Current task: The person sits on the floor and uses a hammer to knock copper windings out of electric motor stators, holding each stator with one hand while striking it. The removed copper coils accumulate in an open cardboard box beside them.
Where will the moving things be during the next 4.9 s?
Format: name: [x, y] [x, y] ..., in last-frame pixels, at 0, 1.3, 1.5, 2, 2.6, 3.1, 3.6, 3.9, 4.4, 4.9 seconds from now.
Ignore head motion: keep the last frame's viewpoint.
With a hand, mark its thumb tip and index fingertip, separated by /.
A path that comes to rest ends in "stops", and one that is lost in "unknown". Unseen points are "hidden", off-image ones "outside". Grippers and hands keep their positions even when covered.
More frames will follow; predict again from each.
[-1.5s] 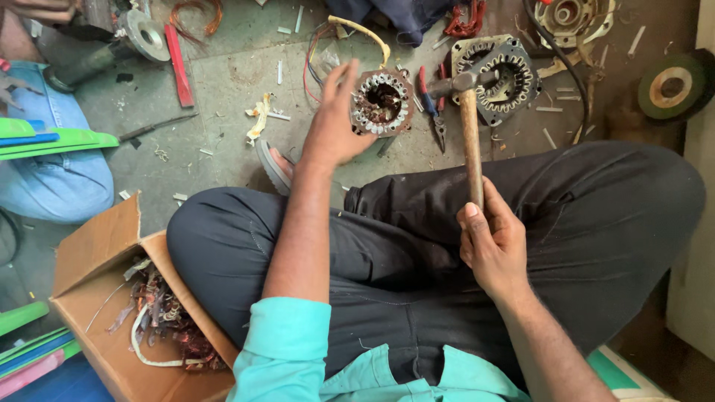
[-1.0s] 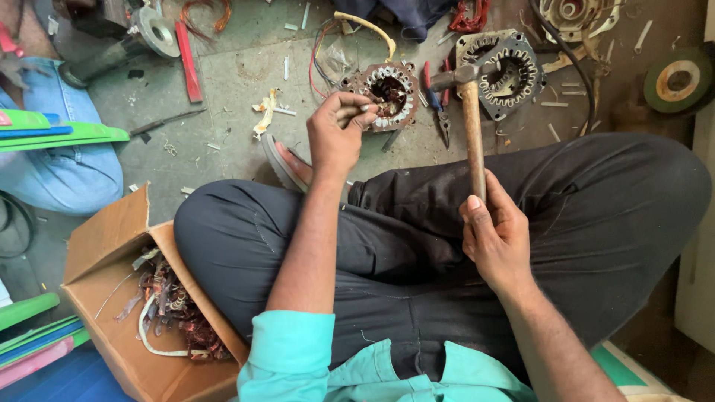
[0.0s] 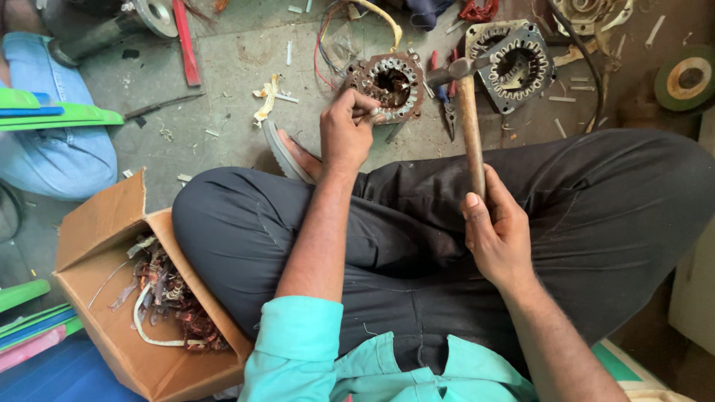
wooden-handled hammer: [469, 118] [404, 144] [413, 141] [434, 160] [448, 119] [467, 164] [486, 144] [465, 121] [485, 119] [467, 86]
motor stator with copper windings and lead wires: [391, 86] [391, 86] [391, 86] [391, 86] [395, 68] [398, 66] [405, 57] [405, 54] [407, 50] [404, 47]
thin metal punch: [368, 114] [372, 105] [374, 102] [379, 102] hidden hidden hidden hidden hidden hidden
left hand: [373, 113]/[372, 107] [389, 105]/[382, 98] [384, 103]/[381, 96] [383, 101]/[380, 96] [392, 116]/[361, 41] [390, 111]/[364, 38] [396, 99]/[369, 29] [396, 100]/[369, 28] [397, 98]/[368, 24] [401, 92]/[366, 15]
right hand: [469, 197]/[476, 162] [439, 202]/[435, 165] [440, 195]/[438, 163] [446, 196]/[443, 166] [461, 186]/[465, 154] [471, 195]/[474, 174] [475, 181]/[476, 150] [471, 179]/[474, 144] [468, 174]/[477, 136] [474, 159]/[478, 133]

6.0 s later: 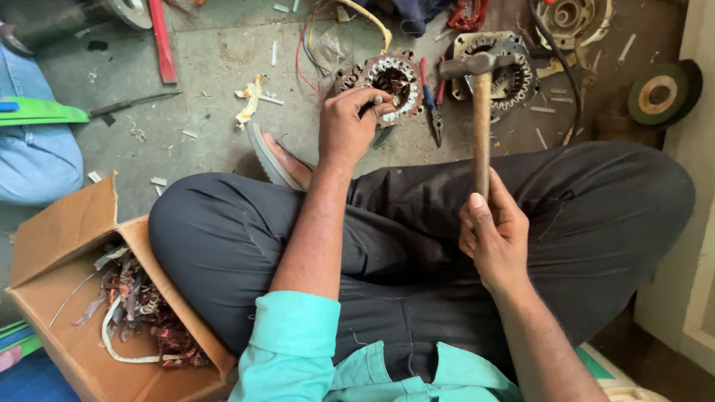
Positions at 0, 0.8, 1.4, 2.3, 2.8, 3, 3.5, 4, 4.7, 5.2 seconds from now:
wooden-handled hammer: [481, 117] [433, 138] [422, 154] [465, 176] [444, 153] [433, 155] [425, 152] [437, 158] [460, 129] [449, 133]
thin metal punch: [373, 104] [391, 114] [382, 116] [382, 111] [385, 114] [385, 116] [383, 116] [386, 114] [376, 107] [379, 111]
left hand: [389, 107]/[387, 96] [383, 119]/[389, 110] [381, 117]/[384, 112] [391, 116]/[380, 107] [391, 119]/[383, 111] [395, 119]/[381, 111] [393, 120]/[382, 111] [392, 119]/[384, 109] [390, 109]/[386, 101] [382, 113]/[386, 106]
right hand: [474, 199]/[478, 162] [446, 214]/[459, 178] [438, 217]/[444, 180] [458, 228]/[468, 202] [446, 217]/[448, 182] [446, 217]/[451, 187] [440, 217]/[445, 181] [442, 217]/[448, 185] [459, 202]/[464, 169] [450, 203]/[456, 170]

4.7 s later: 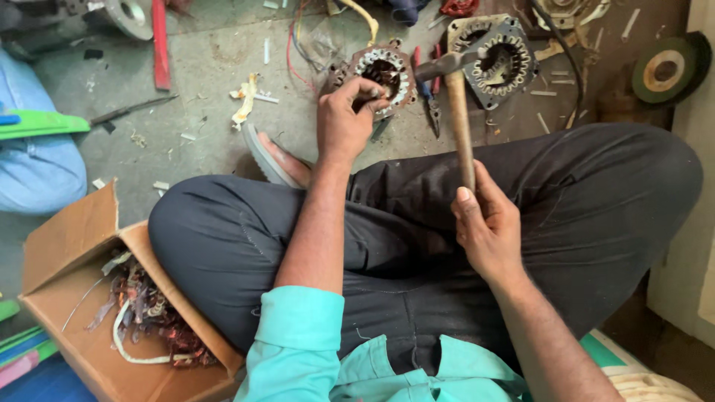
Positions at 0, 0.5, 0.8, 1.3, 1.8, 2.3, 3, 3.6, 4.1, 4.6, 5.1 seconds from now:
wooden-handled hammer: [459, 114] [448, 119] [436, 124] [430, 139] [446, 150] [450, 133] [463, 172] [465, 159] [497, 107] [480, 111] [473, 114]
motor stator with copper windings and lead wires: [381, 77] [381, 77] [381, 77] [381, 77] [381, 77] [381, 77] [381, 77] [381, 77] [381, 77] [384, 74] [363, 76]
thin metal punch: [370, 96] [374, 100] [382, 97] [383, 105] [386, 108] [381, 105] [381, 105] [384, 106] [331, 65] [333, 73] [335, 80]
left hand: [385, 97]/[380, 88] [377, 102]/[381, 95] [372, 106]/[383, 101] [374, 109]/[382, 102] [376, 108]/[381, 101] [373, 105]/[381, 99] [379, 103]/[380, 99] [382, 105]/[385, 98] [328, 65]/[330, 63] [372, 86]/[350, 82] [344, 81]/[325, 75]
right hand: [461, 192]/[466, 157] [452, 193]/[458, 158] [445, 198]/[456, 163] [449, 214]/[458, 179] [453, 213]/[458, 179] [457, 206]/[465, 172] [456, 210]/[458, 182] [457, 209]/[457, 178] [486, 187]/[489, 153] [476, 192]/[476, 158] [472, 193]/[471, 159]

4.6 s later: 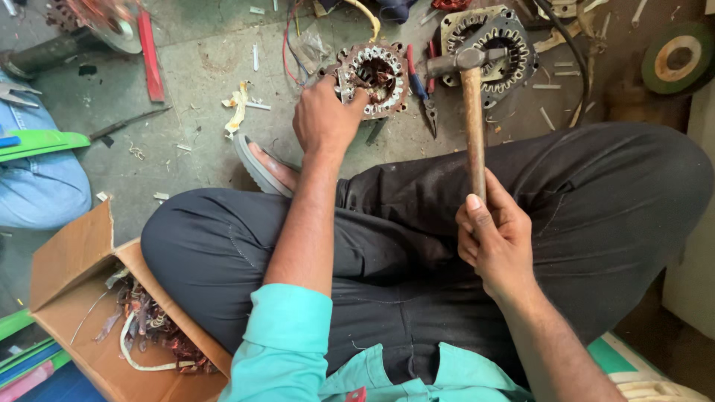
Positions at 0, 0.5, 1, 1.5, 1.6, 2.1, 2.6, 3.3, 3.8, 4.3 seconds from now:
wooden-handled hammer: [474, 114] [466, 117] [463, 116] [463, 113] [463, 112] [415, 137] [434, 130] [455, 129] [452, 133] [439, 145]
motor stator with copper windings and lead wires: [372, 78] [351, 81] [363, 90] stops
thin metal punch: [317, 80] [321, 87] [324, 92] [339, 98] [341, 98] [352, 104] [367, 106] [375, 105] [378, 110] [372, 118]
left hand: [363, 90]/[340, 85] [333, 86]/[314, 80] [341, 93]/[337, 83] [342, 102]/[346, 91] [342, 103]/[347, 91] [342, 103]/[352, 92] [375, 101]/[363, 94] [382, 102]/[374, 98] [389, 105]/[380, 97] [374, 104]/[381, 98]
right hand: [472, 200]/[472, 163] [467, 201]/[466, 164] [467, 200]/[467, 161] [468, 196]/[467, 157] [468, 195]/[466, 159] [440, 200]/[447, 166] [447, 182]/[454, 158] [445, 173]/[455, 144] [467, 194]/[479, 163] [462, 205]/[469, 174]

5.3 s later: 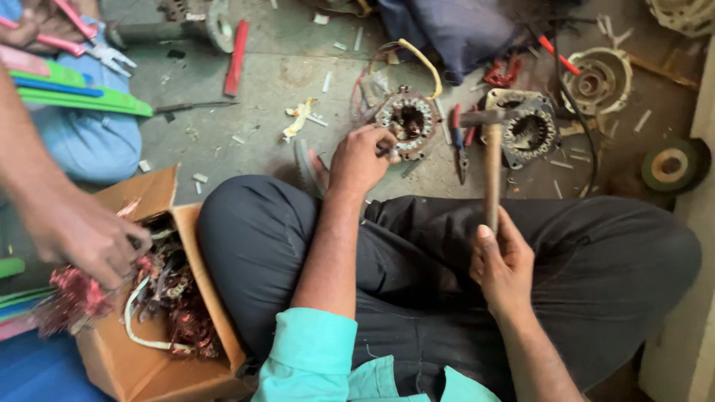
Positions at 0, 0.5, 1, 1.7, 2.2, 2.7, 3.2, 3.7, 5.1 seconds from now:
wooden-handled hammer: [493, 162] [466, 164] [457, 166] [450, 179] [434, 185] [451, 197] [438, 194] [432, 184] [523, 137]
thin metal punch: [385, 150] [382, 134] [390, 136] [403, 144] [398, 143] [404, 146] [392, 146] [393, 145] hidden
left hand: [394, 158]/[392, 143] [391, 135]/[390, 124] [381, 138]/[396, 130] [392, 138]/[402, 137] [393, 138]/[400, 137] [393, 137]/[403, 133] [391, 140]/[399, 134] [390, 143]/[396, 140] [412, 151]/[378, 80]
right hand: [482, 229]/[485, 202] [463, 229]/[468, 202] [457, 230]/[462, 202] [453, 241]/[466, 210] [446, 246]/[454, 215] [451, 240]/[457, 213] [446, 241]/[452, 214] [443, 232]/[454, 199] [513, 160]/[522, 152]

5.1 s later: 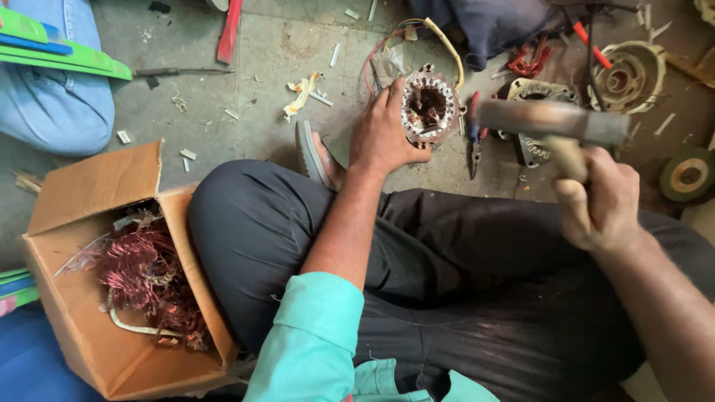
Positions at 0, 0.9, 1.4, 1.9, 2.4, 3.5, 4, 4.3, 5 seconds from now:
wooden-handled hammer: [564, 151] [506, 129] [581, 149] [521, 120] [586, 80] [518, 177] [497, 161] [490, 173] [517, 174]
left hand: [430, 150]/[401, 65] [430, 146]/[403, 61] [431, 145]/[398, 65] [431, 144]/[401, 59] [409, 78]/[413, 76] [419, 147]/[432, 71] [427, 142]/[418, 63] [422, 141]/[417, 65] [397, 138]/[431, 66]
right hand: [550, 176]/[559, 167] [536, 161]/[554, 159] [548, 159]/[552, 153] [533, 151]/[552, 159] [585, 123]/[590, 155] [518, 219]/[498, 200] [496, 212]/[483, 192] [490, 220]/[477, 200] [502, 215]/[491, 199]

